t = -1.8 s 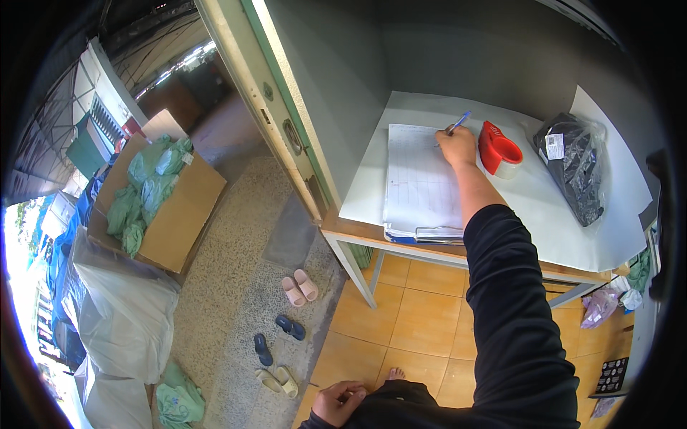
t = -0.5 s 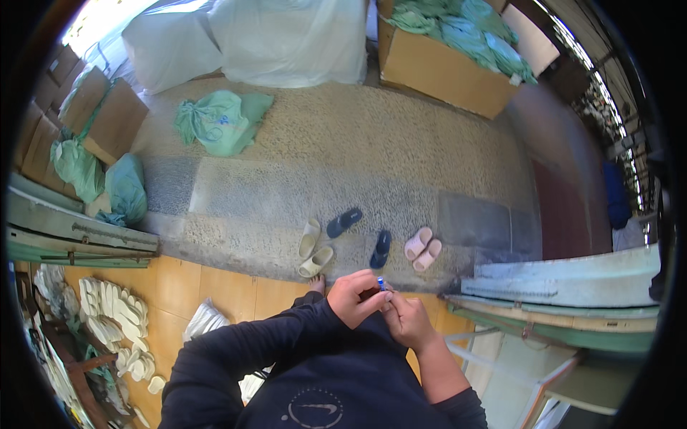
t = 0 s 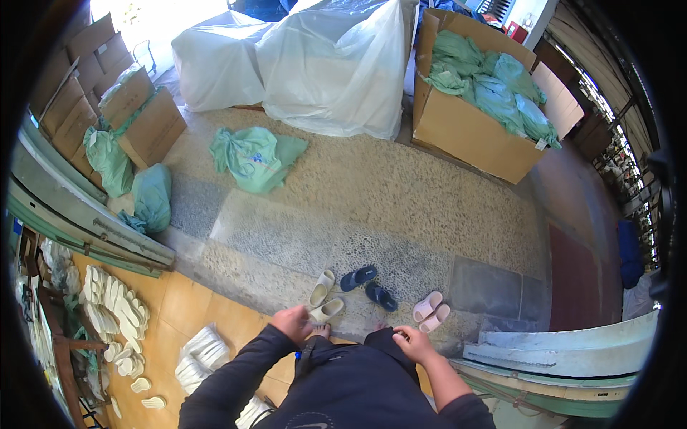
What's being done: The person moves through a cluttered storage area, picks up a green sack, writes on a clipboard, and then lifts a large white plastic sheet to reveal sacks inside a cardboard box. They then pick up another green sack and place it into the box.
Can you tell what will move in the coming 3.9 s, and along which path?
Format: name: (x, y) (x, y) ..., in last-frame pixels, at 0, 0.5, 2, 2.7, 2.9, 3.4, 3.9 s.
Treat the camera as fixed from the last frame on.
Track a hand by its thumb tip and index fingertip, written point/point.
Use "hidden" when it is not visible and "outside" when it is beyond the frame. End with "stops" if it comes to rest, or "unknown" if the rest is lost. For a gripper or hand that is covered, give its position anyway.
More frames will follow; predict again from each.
left hand: (310, 324)/(306, 315) (353, 372)/(346, 369) (376, 348)/(367, 349) (353, 363)/(348, 364) (359, 383)/(354, 382) (340, 345)/(338, 350) (318, 273)/(313, 278)
right hand: (396, 338)/(397, 331) (463, 346)/(461, 349) (466, 344)/(464, 347) (423, 276)/(422, 276) (405, 269)/(405, 268) (384, 235)/(386, 236) (408, 177)/(410, 182)

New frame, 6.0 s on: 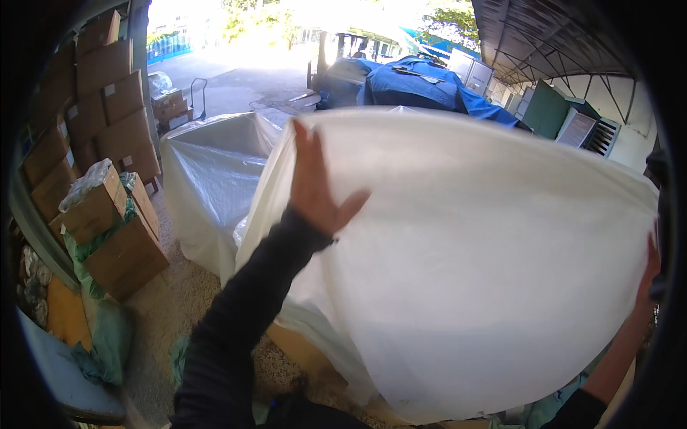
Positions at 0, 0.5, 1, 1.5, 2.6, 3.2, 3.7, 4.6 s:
large white plastic sheet: (451, 247) (442, 284) (431, 297) (443, 292) (447, 290) (460, 301) (455, 300) (437, 277)
left hand: (362, 190)/(311, 134) (364, 228)/(370, 202) (341, 351)/(351, 337) (385, 224)/(378, 205) (342, 291)/(348, 234) (314, 276)/(337, 236) (328, 258)/(338, 244) (329, 255)/(336, 232)

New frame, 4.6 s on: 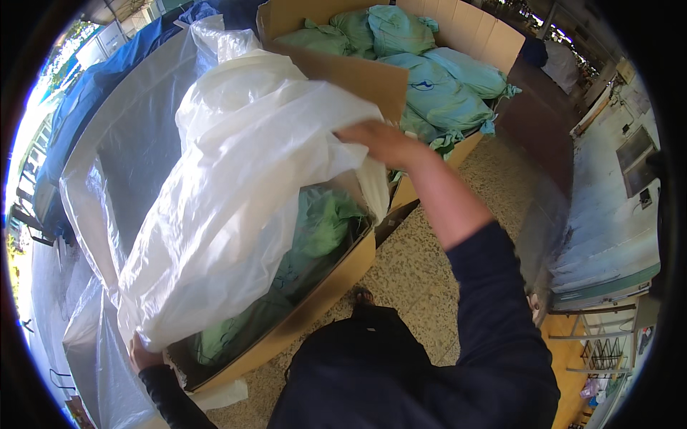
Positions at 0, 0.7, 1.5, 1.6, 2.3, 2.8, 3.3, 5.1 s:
large white plastic sheet: (220, 188) (223, 188) (179, 201) (164, 205) (126, 213) (132, 201) (133, 184) (135, 249)
left hand: (156, 339)/(135, 327) (149, 358)/(139, 354) (68, 333)/(59, 337) (62, 310)/(52, 315) (126, 348)/(106, 325) (85, 380)/(78, 378) (110, 358)/(102, 352) outside/(334, 428)
right hand: (339, 137)/(336, 133) (400, 185)/(401, 182) unknown

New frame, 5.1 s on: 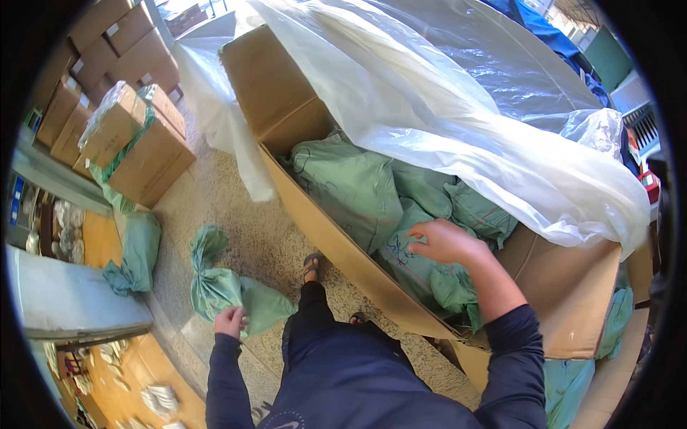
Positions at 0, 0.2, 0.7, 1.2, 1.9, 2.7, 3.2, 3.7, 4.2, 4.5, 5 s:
large white plastic sheet: (451, 107) (451, 107) (451, 107) (451, 107) outside (276, 42) (440, 66) stops
green sack with blue handwritten numbers: (231, 292) (231, 292) (231, 292) (231, 292) (231, 292) (231, 292) (231, 292) (230, 302) (213, 314) (179, 316) (161, 303)
left hand: (234, 302)/(238, 304) (218, 343)/(221, 344) (241, 376)/(241, 380) (210, 336)/(213, 337) (223, 351)/(228, 356) (236, 347)/(236, 348) (232, 382)/(233, 385) outside (259, 416)/(268, 415) (213, 359)/(223, 356) (217, 325)/(227, 324)
right hand: (407, 247)/(406, 235) (372, 266)/(373, 259) (401, 333)/(407, 337) (334, 301)/(344, 296) outside (251, 25)/(253, 24) (250, 320)/(244, 301) (215, 292)/(215, 286) (216, 339)/(224, 340) (181, 348)/(186, 352) (180, 367)/(190, 358)

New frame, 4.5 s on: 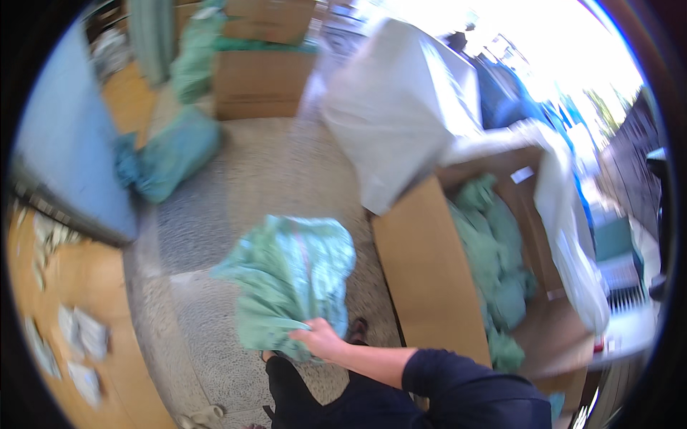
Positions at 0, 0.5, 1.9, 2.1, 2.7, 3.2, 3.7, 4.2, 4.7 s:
green sack with blue handwritten numbers: (290, 284) (464, 287) hidden hidden hidden hidden hidden hidden hidden
left hand: (267, 349)/(272, 347) (319, 314)/(319, 315) (370, 301)/(358, 290) (293, 308)/(285, 306) (214, 252)/(209, 254) (162, 216)/(160, 220) (146, 160)/(146, 160) (159, 197)/(154, 221) (152, 190)/(159, 200)
right hand: (290, 333)/(293, 341) (519, 349)/(514, 342) (469, 311)/(466, 310) (453, 278)/(451, 280) (349, 178)/(349, 184) (303, 81)/(301, 87) (290, 154)/(292, 158) (272, 115)/(271, 120) (309, 139)/(316, 146)

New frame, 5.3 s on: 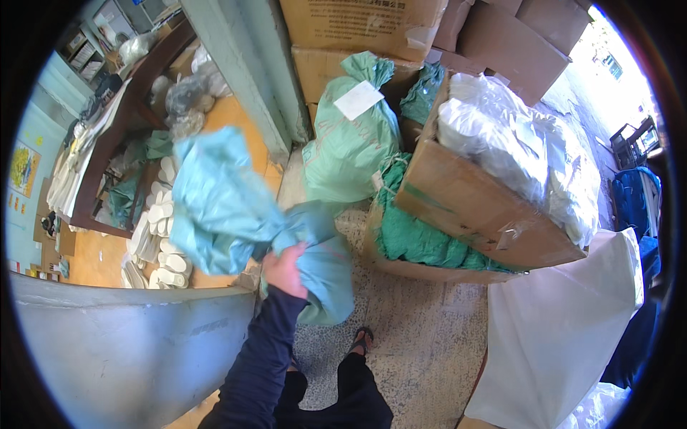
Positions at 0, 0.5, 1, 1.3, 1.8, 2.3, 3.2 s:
green sack with red stripe: (290, 245) (336, 250) (338, 254) (338, 254) hidden hidden hidden
left hand: (299, 252)/(302, 246) (391, 280)/(377, 273) (262, 323)/(259, 319) (251, 300)/(245, 296) outside/(393, 423) outside/(467, 428) outside
right hand: outside outside/(369, 426) outside outside outside outside outside

